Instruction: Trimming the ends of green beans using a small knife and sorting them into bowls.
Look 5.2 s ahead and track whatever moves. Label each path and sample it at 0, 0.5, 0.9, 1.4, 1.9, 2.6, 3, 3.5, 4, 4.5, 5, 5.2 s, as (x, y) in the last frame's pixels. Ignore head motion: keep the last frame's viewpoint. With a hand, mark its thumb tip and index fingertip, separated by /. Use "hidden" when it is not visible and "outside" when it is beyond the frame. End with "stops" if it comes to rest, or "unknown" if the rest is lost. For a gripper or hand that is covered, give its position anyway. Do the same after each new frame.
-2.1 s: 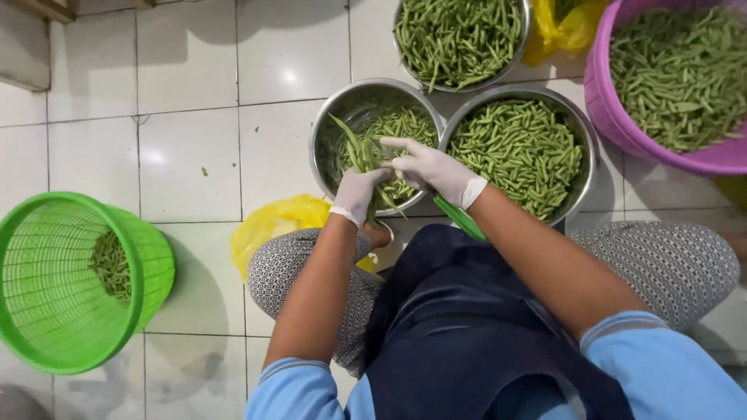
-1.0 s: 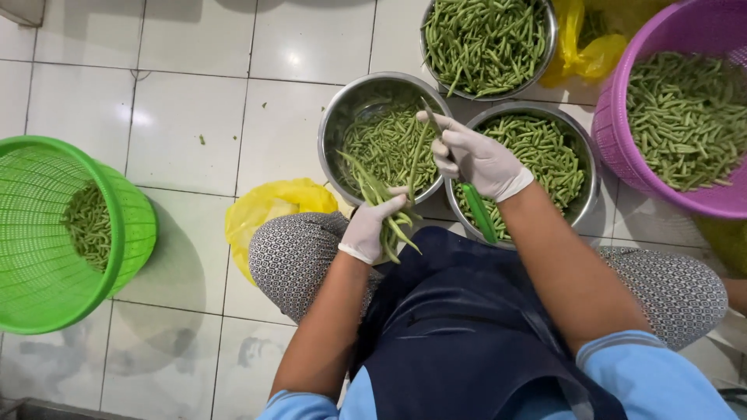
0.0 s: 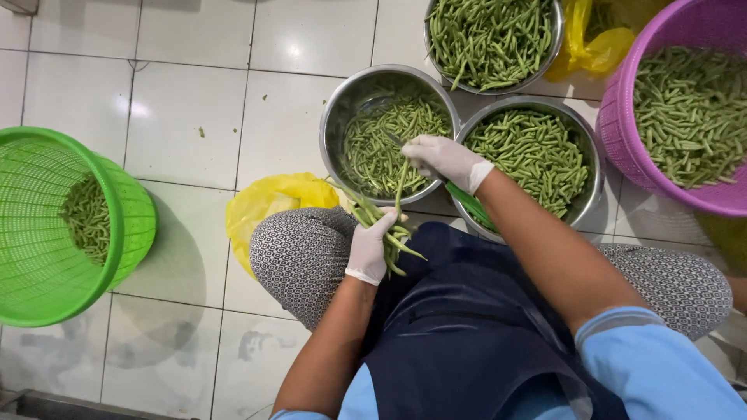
small knife with green handle: (447, 184) (456, 190) (498, 223) (528, 231) (526, 231) (527, 238) (532, 239) (532, 239) (538, 237) (526, 228) (457, 205) (454, 193)
bunch of whole green beans: (377, 220) (379, 221) (431, 208) (460, 205) (467, 205) (475, 183) (480, 181) (483, 178) (492, 175) (398, 144) (368, 146) (364, 144)
left hand: (399, 212)/(399, 209) (398, 209)/(400, 205) (460, 201)/(457, 199) (487, 205)/(480, 201) (493, 204)/(486, 198) (506, 189)/(493, 177) (512, 187)/(504, 179) (514, 185)/(501, 176) (520, 193)/(509, 185) (432, 140)/(414, 141) (398, 131)/(393, 136) (392, 132)/(387, 136)
right hand: (401, 148)/(406, 154) (430, 156)/(423, 142) (473, 190)/(474, 166) (515, 194)/(518, 175) (517, 192)/(520, 177) (519, 195)/(520, 179) (537, 186)/(532, 173) (525, 195)/(525, 178) (527, 188)/(532, 176) (540, 182)/(541, 184) (401, 156)/(404, 160) (397, 160)/(405, 165)

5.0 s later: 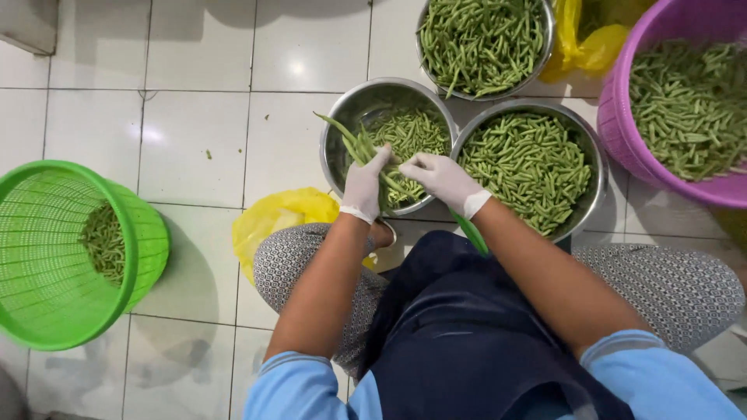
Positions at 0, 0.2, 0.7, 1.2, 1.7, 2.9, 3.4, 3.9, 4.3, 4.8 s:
small knife with green handle: (455, 213) (451, 201) (466, 183) (457, 191) (458, 193) (467, 212) (518, 238) (484, 233) (469, 218) (474, 224)
bunch of whole green beans: (365, 160) (361, 159) (366, 156) (369, 159) (370, 159) (404, 174) (418, 188) (409, 191) (411, 188) (425, 199)
left hand: (394, 144)/(389, 149) (387, 145)/(384, 149) (397, 146)/(390, 147) (406, 152)/(398, 150) (409, 154)/(403, 151) (441, 175)/(434, 170) (452, 192)/(447, 188) (442, 187)/(436, 183) (450, 191)/(442, 183) (462, 210)/(455, 201)
right hand: (396, 168)/(401, 171) (393, 173)/(402, 177) (428, 141)/(433, 141) (422, 172)/(423, 143) (419, 142)/(413, 144) (433, 181)/(432, 168) (503, 180)/(513, 168) (457, 192)/(443, 170) (444, 202)/(442, 165) (452, 211)/(459, 199)

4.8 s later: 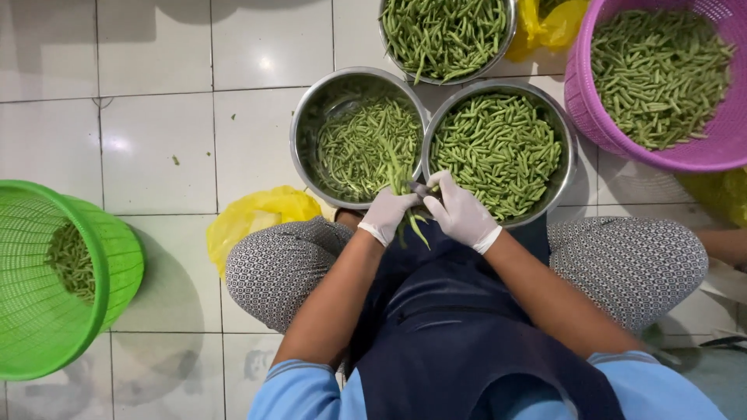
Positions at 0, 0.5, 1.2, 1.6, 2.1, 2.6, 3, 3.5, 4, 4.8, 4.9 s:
small knife with green handle: (449, 210) (496, 214) (430, 213) (428, 210) (428, 211) (452, 208) (473, 223) (486, 228) (494, 227) stops
bunch of whole green beans: (399, 189) (345, 160) (342, 173) (345, 176) (344, 179) (354, 187) (388, 193) (434, 193) (433, 188) (424, 181) (402, 168)
left hand: (436, 197)/(429, 188) (377, 154)/(369, 150) (363, 160)/(365, 156) (365, 162)/(361, 158) (361, 159)/(356, 155) (376, 175)/(366, 177) (415, 192)/(409, 193) (457, 201)/(449, 199) (455, 198)/(450, 195) (452, 187)/(440, 184) (432, 173)/(420, 170)
right hand: (426, 200)/(433, 187) (470, 162)/(480, 155) (408, 148)/(403, 194) (397, 153)/(386, 184) (409, 162)/(389, 150) (428, 175)/(417, 158) (446, 193)/(440, 171) (481, 174)/(476, 191) (489, 172)/(477, 172) (495, 171)/(488, 183) (502, 170)/(490, 177)

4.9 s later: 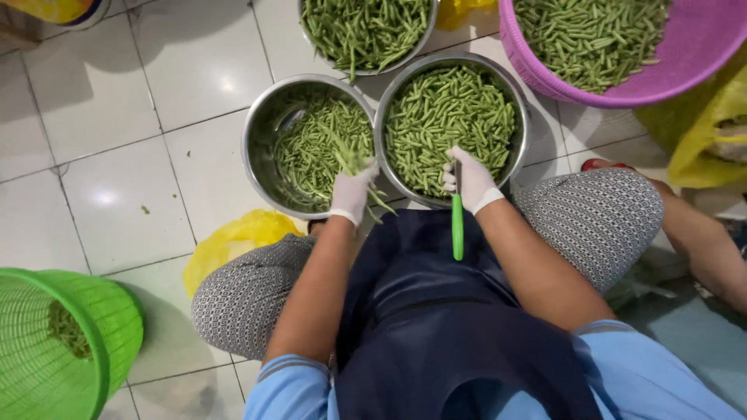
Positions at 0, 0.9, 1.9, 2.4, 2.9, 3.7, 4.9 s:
small knife with green handle: (458, 198) (382, 201) (368, 183) (362, 191) (346, 182) (363, 166) (453, 196)
bunch of whole green beans: (353, 168) (305, 198) (320, 216) (322, 223) (313, 224) (313, 239) (394, 191)
left hand: (381, 166)/(372, 165) (337, 187)/(330, 179) (338, 194)/(335, 189) (341, 208)/(339, 203) (336, 208)/(331, 206) (327, 221)/(325, 219) (422, 192)/(414, 190)
right hand: (452, 146)/(443, 155) (341, 179)/(325, 168) (325, 162)/(326, 152) (314, 165)/(313, 154) (312, 174)/(313, 149) (299, 134)/(312, 124) (443, 144)/(440, 156)

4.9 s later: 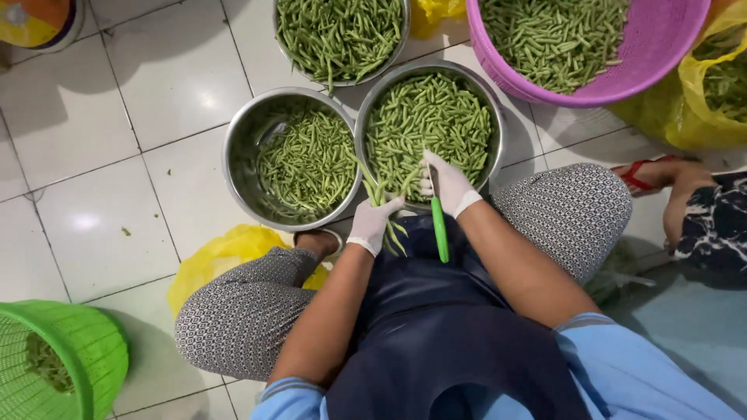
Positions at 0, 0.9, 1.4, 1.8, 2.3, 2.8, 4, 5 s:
small knife with green handle: (435, 201) (442, 206) (435, 210) (435, 208) (441, 203) (406, 197) (357, 193) (339, 187)
bunch of whole green beans: (378, 199) (381, 188) (373, 185) (390, 176) (368, 185) (305, 181) (293, 223) (299, 238)
left hand: (405, 199)/(397, 197) (409, 176)/(401, 175) (403, 169)/(391, 163) (419, 172)/(410, 170) (401, 185)/(391, 182) (327, 172)/(322, 166) (308, 201)/(309, 202) (316, 220)/(314, 219)
right hand: (422, 151)/(420, 163) (427, 153)/(415, 154) (407, 185)/(402, 163) (410, 170)/(414, 160) (429, 152)/(431, 159) (379, 154)/(373, 146) (319, 162)/(301, 153) (288, 165)/(291, 164)

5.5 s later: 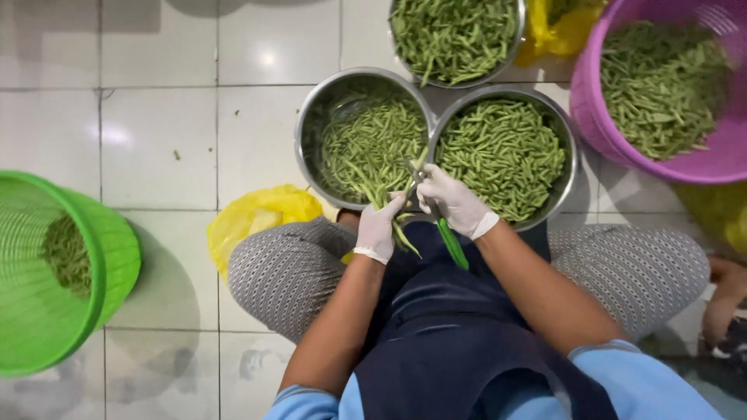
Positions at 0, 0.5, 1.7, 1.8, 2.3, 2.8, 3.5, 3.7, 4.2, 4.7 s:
small knife with green handle: (438, 216) (498, 222) (497, 227) (500, 227) (458, 203) (434, 197) (414, 186) (417, 177) (445, 214) (501, 225)
bunch of whole green beans: (382, 207) (440, 191) (431, 164) (411, 159) (386, 179) (353, 199) (354, 197) (349, 198) (385, 194) (449, 187)
left hand: (407, 189)/(403, 188) (467, 197)/(459, 192) (460, 173)/(451, 165) (435, 164)/(431, 157) (419, 182)/(412, 169) (374, 185)/(373, 184) (375, 189)/(371, 186) (367, 186)/(365, 185) (414, 182)/(406, 180) (479, 197)/(469, 192)
right hand: (416, 192)/(413, 169) (499, 175)/(491, 171) (499, 183)/(498, 179) (502, 184)/(502, 179) (423, 174)/(408, 153) (397, 171)/(382, 153) (374, 152)/(377, 157) (380, 141)/(383, 133) (417, 185)/(417, 167) (505, 172)/(491, 170)

